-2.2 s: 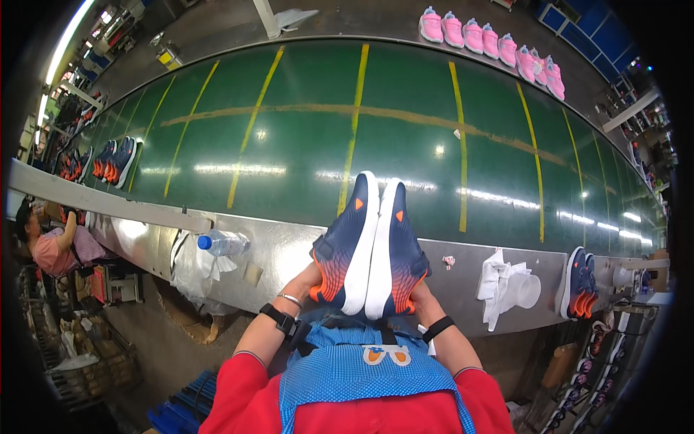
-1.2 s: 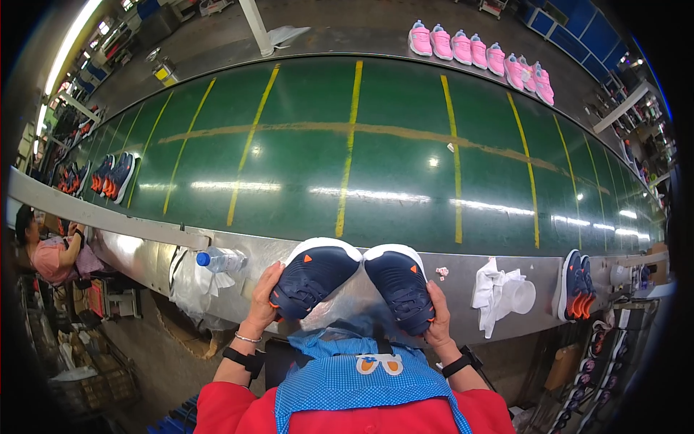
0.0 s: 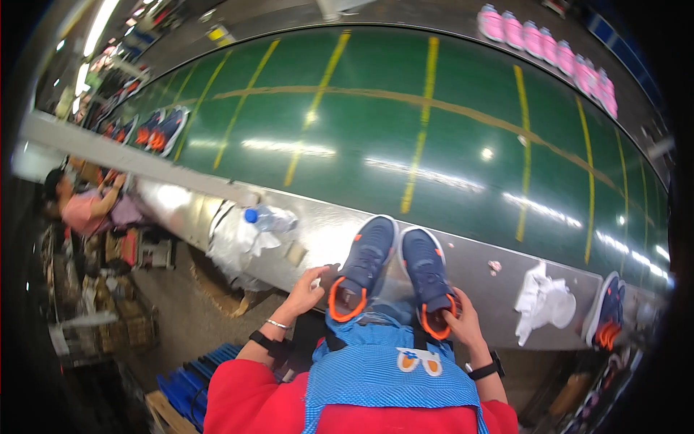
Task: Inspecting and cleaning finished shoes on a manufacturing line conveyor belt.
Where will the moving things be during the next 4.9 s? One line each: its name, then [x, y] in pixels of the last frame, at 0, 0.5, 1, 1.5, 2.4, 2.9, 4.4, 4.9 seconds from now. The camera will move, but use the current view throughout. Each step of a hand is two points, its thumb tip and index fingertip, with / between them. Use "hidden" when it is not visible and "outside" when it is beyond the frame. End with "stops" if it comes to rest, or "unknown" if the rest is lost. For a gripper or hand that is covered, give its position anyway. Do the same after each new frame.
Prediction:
beige rubber cleaning block: [295, 254] [291, 253] [400, 246] [378, 234] [392, 229] [431, 178] hidden hidden
left hand: [322, 291]/[323, 269] [296, 260]/[288, 258] [378, 287]/[370, 257] unknown
right hand: [445, 313]/[454, 290] [463, 310]/[467, 287] [405, 245]/[410, 243] [380, 251]/[389, 237] [392, 238]/[403, 232] [424, 183]/[435, 186] [488, 270]/[494, 263] [493, 267]/[495, 263]

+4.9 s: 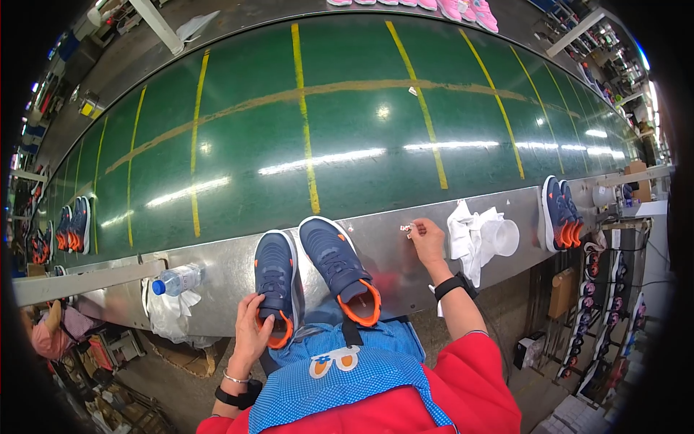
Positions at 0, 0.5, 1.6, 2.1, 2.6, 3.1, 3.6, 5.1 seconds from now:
navy and orange sneaker: [275, 286] [341, 256] stops
small red and white sticker scrap: [411, 228] [413, 233] [493, 309] [489, 290] [498, 297] [502, 292] [502, 300] hidden
left hand: [269, 320]/[263, 298] [275, 308]/[271, 287] [474, 312]/[489, 300] [464, 307]/[471, 302] [485, 296]/[481, 296] [487, 291]/[484, 292] [484, 286]/[487, 269] [274, 312]/[260, 293]
right hand: [412, 227]/[413, 222] [419, 236]/[418, 231] [486, 313]/[487, 310] [483, 292]/[484, 290] [488, 300]/[494, 298] [487, 296]/[488, 290] [489, 300]/[487, 297] [514, 276]/[508, 285]

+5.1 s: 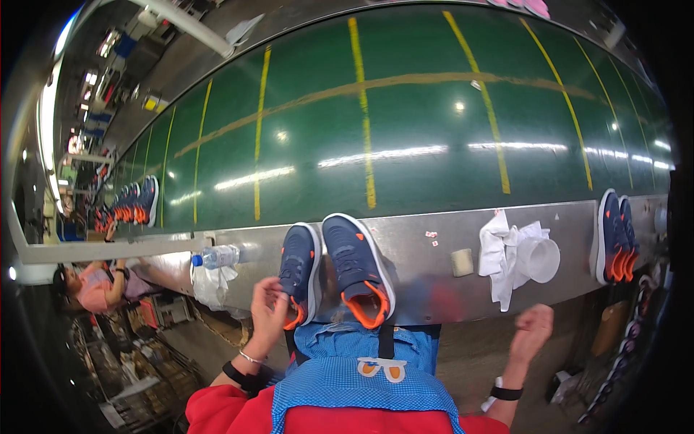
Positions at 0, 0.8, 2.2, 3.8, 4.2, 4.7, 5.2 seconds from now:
navy and orange sneaker: [300, 273] [319, 264] [303, 269] [308, 272] [306, 268] [302, 274] [301, 275]
beige rubber cleaning block: [463, 263] [463, 263] [391, 243] [309, 236] [292, 228] [448, 278] [447, 278]
left hand: [285, 297]/[276, 278] [304, 298]/[308, 283] [313, 298]/[302, 267] [322, 292]/[314, 264] [319, 292]/[310, 264] [308, 289]/[297, 259] [305, 286]/[295, 257]
right hand: [543, 308]/[535, 317] [390, 291]/[389, 276] [392, 237]/[395, 229] [310, 236]/[311, 229] [295, 228]/[296, 220] [457, 267]/[464, 261] [484, 268]/[487, 269]

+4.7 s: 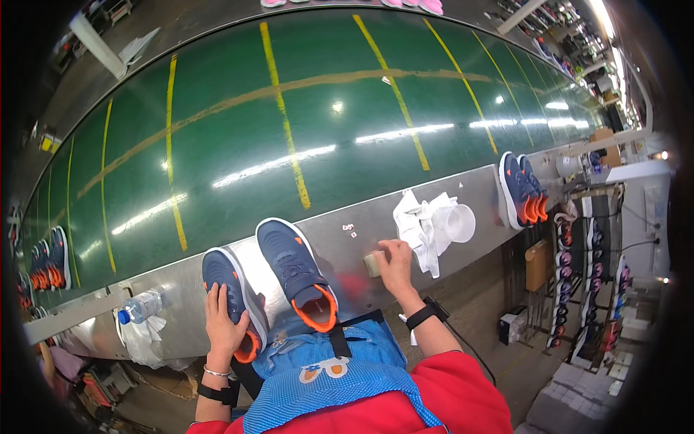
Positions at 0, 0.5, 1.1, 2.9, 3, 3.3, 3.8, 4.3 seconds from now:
small white wiping cloth: [412, 232] [409, 236] [430, 233] [225, 264] [228, 263] [223, 244] [216, 237] [215, 237]
left hand: [243, 315]/[223, 286] [239, 313]/[219, 285] [239, 313]/[220, 286] [257, 312]/[234, 292] stops
right hand: [380, 251]/[385, 244] [404, 246]/[408, 246] [438, 229]/[438, 230] [233, 263]/[231, 262] [235, 264]/[234, 263] [231, 258]/[229, 257] [233, 259]/[229, 257] [227, 265]/[225, 263]

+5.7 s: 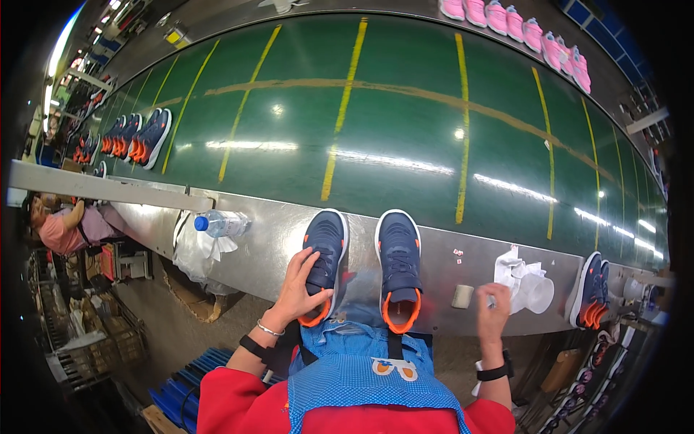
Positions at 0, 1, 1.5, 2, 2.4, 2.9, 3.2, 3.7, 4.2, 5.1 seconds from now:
navy and orange sneaker: [323, 264] [348, 240] [348, 239] [349, 252] [347, 252] [351, 257] [347, 260] [342, 251] [339, 239] [348, 231]
navy and orange sneaker: [399, 269] [405, 245] [405, 246] [413, 257] [411, 255] [401, 258] [399, 261] [404, 256] [415, 237] [419, 240]
left hand: [325, 291]/[317, 257] [331, 253]/[344, 254] [328, 260]/[336, 247] [328, 283]/[308, 244] [328, 280]/[306, 245] [341, 302]/[320, 257] [317, 277]/[311, 253] [329, 282]/[312, 249] [339, 245]/[355, 233] [345, 245]/[356, 236]
right hand: [474, 298]/[482, 286] [410, 274]/[406, 256] [414, 279]/[412, 260] [418, 290]/[445, 264] [420, 289]/[443, 262] [406, 297]/[433, 267] [431, 281]/[429, 270] [414, 291]/[435, 262] [408, 255]/[405, 239] [407, 265]/[403, 252]

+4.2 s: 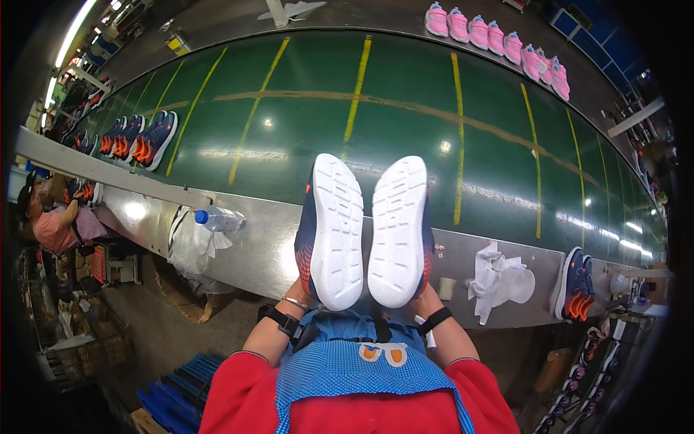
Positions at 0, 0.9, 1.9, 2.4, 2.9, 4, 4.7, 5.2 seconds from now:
navy and orange sneaker: [331, 232] [338, 228] [338, 232] [431, 199] [564, 253] [543, 277] hidden hidden
navy and orange sneaker: [400, 232] [403, 237] [379, 236] [470, 217] [590, 261] [565, 276] hidden hidden
left hand: [331, 238]/[345, 227] [335, 240]/[346, 233] [324, 262]/[326, 247] [326, 238]/[328, 234] [352, 267]/[352, 256] [348, 285]/[348, 277] [245, 292]/[244, 289] [153, 189]/[150, 178]
right hand: [394, 249]/[391, 236] [393, 260]/[389, 248] [358, 291]/[346, 271] [431, 258]/[439, 231] [555, 296]/[564, 280] [555, 297]/[556, 285] [324, 182]/[330, 174] [149, 182]/[145, 159]

